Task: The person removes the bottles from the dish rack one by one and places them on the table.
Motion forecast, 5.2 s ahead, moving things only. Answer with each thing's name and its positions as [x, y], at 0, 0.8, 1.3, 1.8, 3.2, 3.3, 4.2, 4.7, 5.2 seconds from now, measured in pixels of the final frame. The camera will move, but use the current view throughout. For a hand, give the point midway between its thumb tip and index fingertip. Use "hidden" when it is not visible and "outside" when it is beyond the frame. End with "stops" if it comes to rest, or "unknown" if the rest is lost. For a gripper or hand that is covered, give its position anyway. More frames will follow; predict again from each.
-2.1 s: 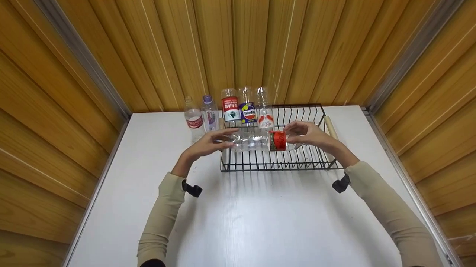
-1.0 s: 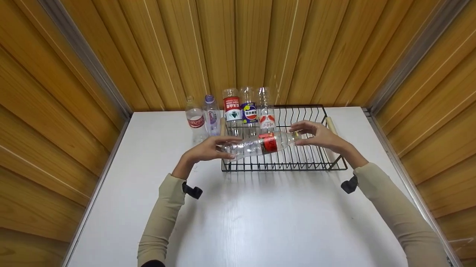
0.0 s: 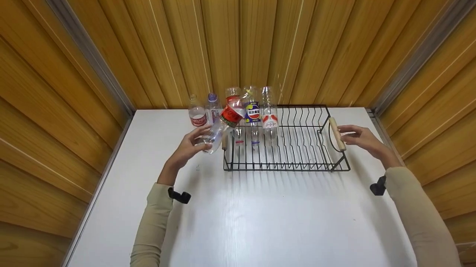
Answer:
clear bottle with red label and yellow neck ring: [227, 122] [204, 121] [195, 124] [185, 132] [182, 127] stops
left hand: [215, 138] [207, 141] [202, 142] [198, 148] [189, 137] [189, 137] [187, 137] [197, 143] [230, 148]

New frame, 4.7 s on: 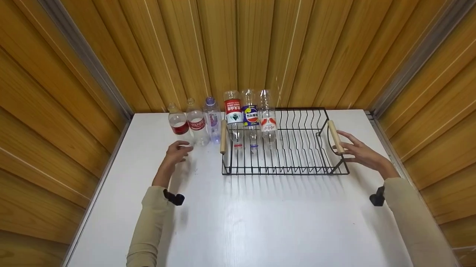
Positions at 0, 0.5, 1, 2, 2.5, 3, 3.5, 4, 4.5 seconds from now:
clear bottle with white and red label: [268, 122] [268, 122] [268, 122] [268, 122] [268, 122] [268, 121] [272, 121] [283, 108] [285, 111]
left hand: [195, 147] [229, 152] stops
right hand: [343, 140] [344, 140] [343, 139] [303, 124] [280, 127] [276, 129] [281, 128] [290, 121] [294, 125]

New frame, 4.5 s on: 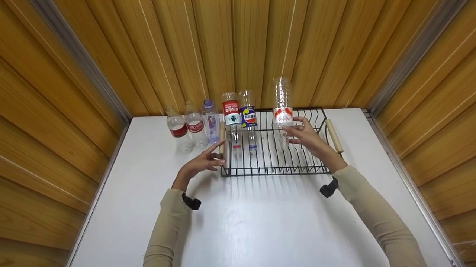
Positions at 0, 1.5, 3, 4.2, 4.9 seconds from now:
clear bottle with white and red label: [283, 111] [271, 135] [268, 158] [224, 148] [196, 147]
left hand: [229, 153] [228, 153] [246, 165] [208, 162] [198, 166]
right hand: [292, 125] [294, 134] [288, 150] [344, 133] [341, 140]

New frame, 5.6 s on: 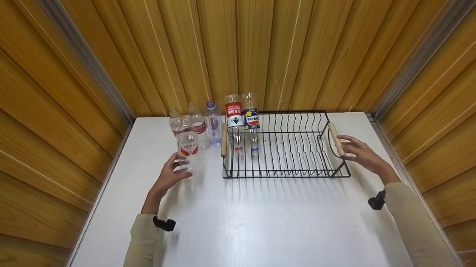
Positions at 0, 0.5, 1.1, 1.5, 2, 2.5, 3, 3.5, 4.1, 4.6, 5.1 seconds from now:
clear bottle with white and red label: [187, 146] [179, 146] [171, 149] [166, 148] [165, 143] [166, 138] stops
left hand: [193, 166] [187, 162] [179, 164] [174, 162] [172, 156] [171, 153] [169, 153] [172, 163] [206, 163] [229, 157] [232, 156]

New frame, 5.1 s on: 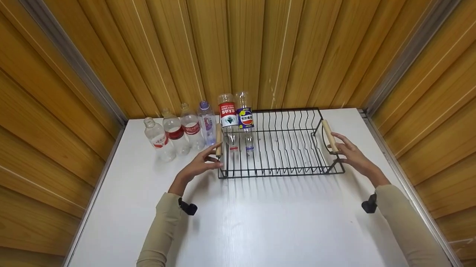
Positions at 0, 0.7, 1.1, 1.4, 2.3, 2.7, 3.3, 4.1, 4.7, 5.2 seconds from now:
Pepsi bottle with blue and yellow label: [245, 122] [245, 122] [245, 122] [245, 122] [246, 121] [246, 121] [252, 118] [277, 116] [269, 116] [257, 131]
right hand: [338, 140] [337, 137] [323, 125] [295, 126] [256, 133] [252, 134] [258, 133] [283, 131] stops

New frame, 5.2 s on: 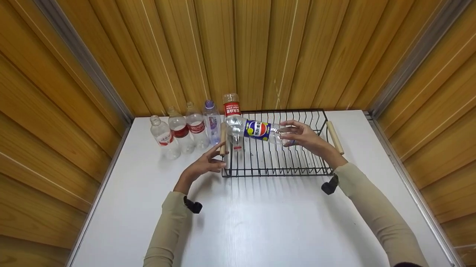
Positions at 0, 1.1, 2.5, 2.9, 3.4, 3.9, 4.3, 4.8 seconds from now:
Pepsi bottle with blue and yellow label: [261, 131] [268, 144] [254, 148] [238, 146] [221, 141] [208, 139] [205, 144] [198, 146]
left hand: [230, 155] [229, 147] [238, 160] [225, 159] [218, 158] [211, 157] [207, 159] [203, 161]
right hand: [285, 133] [295, 141] [312, 137] [333, 138] [342, 139] [342, 142] stops

